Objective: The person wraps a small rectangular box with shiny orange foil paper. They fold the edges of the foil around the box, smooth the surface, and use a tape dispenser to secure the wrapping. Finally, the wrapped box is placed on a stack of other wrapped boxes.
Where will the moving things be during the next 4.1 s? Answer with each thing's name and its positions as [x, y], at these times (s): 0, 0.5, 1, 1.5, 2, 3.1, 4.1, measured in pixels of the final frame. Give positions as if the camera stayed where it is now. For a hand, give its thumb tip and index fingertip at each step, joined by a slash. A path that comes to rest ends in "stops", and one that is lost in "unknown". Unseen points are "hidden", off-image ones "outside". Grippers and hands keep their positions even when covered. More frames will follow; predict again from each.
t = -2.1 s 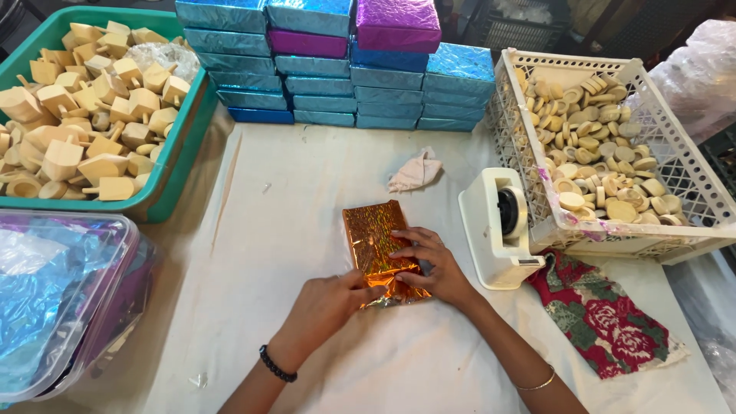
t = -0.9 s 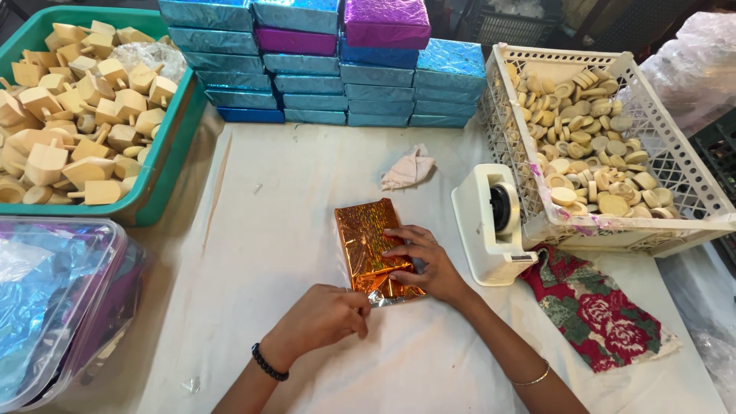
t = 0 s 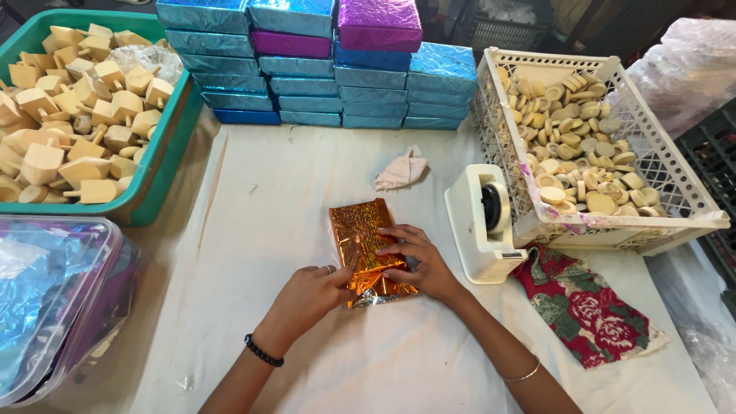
left hand: [339, 299]/[347, 298] [357, 289]/[358, 289] [364, 282]/[367, 257] [363, 280]/[362, 250] [360, 278]/[361, 257] [358, 279]/[361, 262] [363, 280]/[364, 259]
right hand: [388, 277]/[381, 254] [387, 277]/[380, 255] [387, 277]/[379, 254] [394, 293]/[383, 255] [411, 285]/[398, 279] [404, 297]/[388, 288] [398, 289]/[387, 283]

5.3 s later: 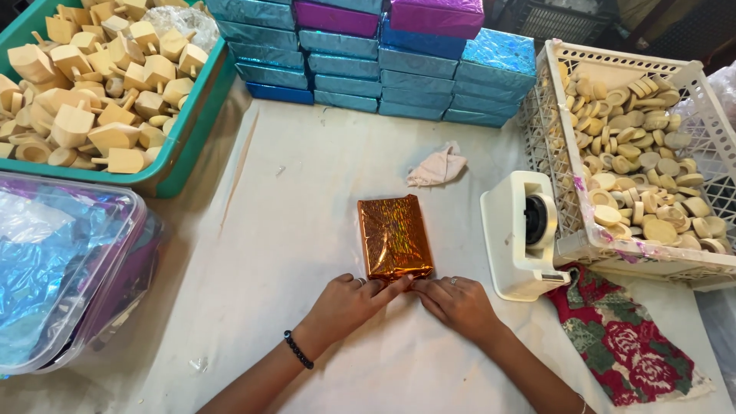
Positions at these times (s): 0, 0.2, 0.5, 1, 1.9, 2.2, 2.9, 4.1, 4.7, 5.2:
left hand: [375, 299]/[406, 276] [374, 300]/[393, 283] [370, 303]/[385, 287] [372, 302]/[381, 295] [368, 299]/[373, 292] [365, 307]/[374, 290] [366, 307]/[375, 287] [369, 300]/[375, 284] [378, 300]/[381, 281] [376, 294]/[389, 269]
right hand: [422, 297]/[421, 286] [422, 298]/[417, 287] [419, 297]/[417, 287] [413, 301]/[418, 293] [416, 297]/[415, 284] [419, 292]/[417, 282] [420, 288]/[419, 277] [409, 287]/[412, 276] [402, 287]/[402, 276] [404, 283]/[410, 277]

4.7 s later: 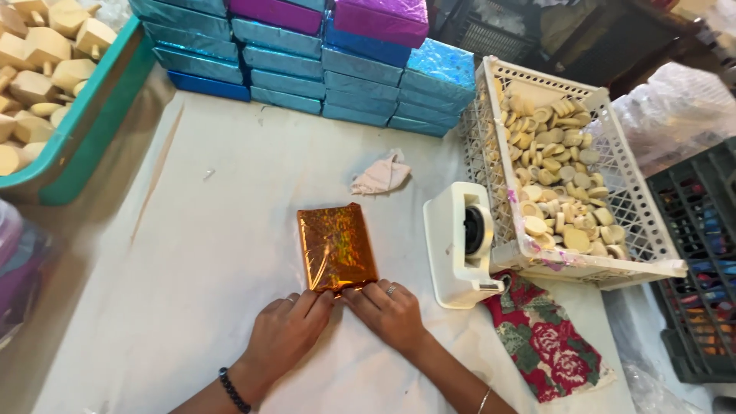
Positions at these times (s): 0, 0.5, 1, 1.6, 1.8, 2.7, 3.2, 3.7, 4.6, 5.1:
orange foil-wrapped box: [337, 247] [335, 248] [332, 249] [334, 249] [329, 249] [325, 253] [327, 250] [331, 248] [335, 240] [531, 86]
left hand: [322, 316]/[325, 295] [320, 310]/[334, 283] [315, 309]/[331, 279] [313, 309]/[333, 282] [310, 310]/[325, 287] [312, 305]/[320, 281] [316, 302]/[319, 276] [317, 302]/[321, 276] [307, 275]/[286, 227] [486, 127]/[521, 97]
right hand: [348, 303]/[348, 290] [349, 298]/[356, 292] [368, 295]/[378, 288] [492, 273]/[496, 279] [492, 281]/[485, 280] [344, 328]/[346, 318] [357, 326]/[368, 298] [360, 307]/[341, 285] [359, 271]/[367, 227] [352, 291]/[341, 281]

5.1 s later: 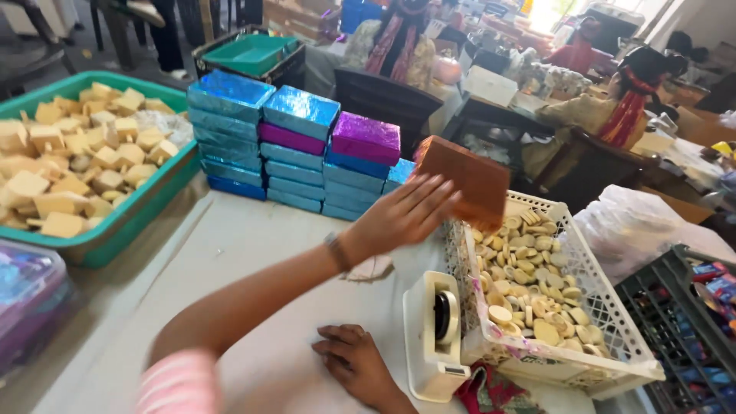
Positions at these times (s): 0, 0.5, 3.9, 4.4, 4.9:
orange foil-wrapped box: [462, 183] [422, 167] [431, 164] stops
left hand: [433, 211]/[453, 189] [412, 185]/[416, 168] [419, 152]/[411, 143] [432, 215]/[461, 208] [428, 210]/[454, 201]

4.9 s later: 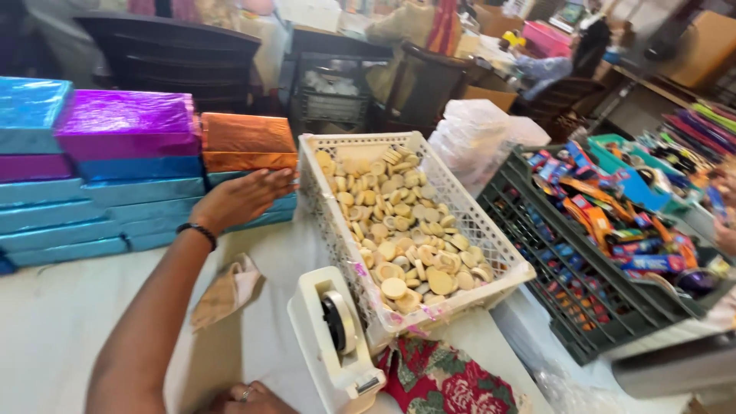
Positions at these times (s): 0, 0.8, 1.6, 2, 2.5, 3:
left hand: [275, 200]/[300, 180] [230, 214]/[232, 191] [197, 197]/[178, 173] [194, 197]/[179, 173] [236, 234]/[258, 217] [240, 231]/[248, 195]
right hand: [232, 410]/[215, 413] outside outside outside outside outside

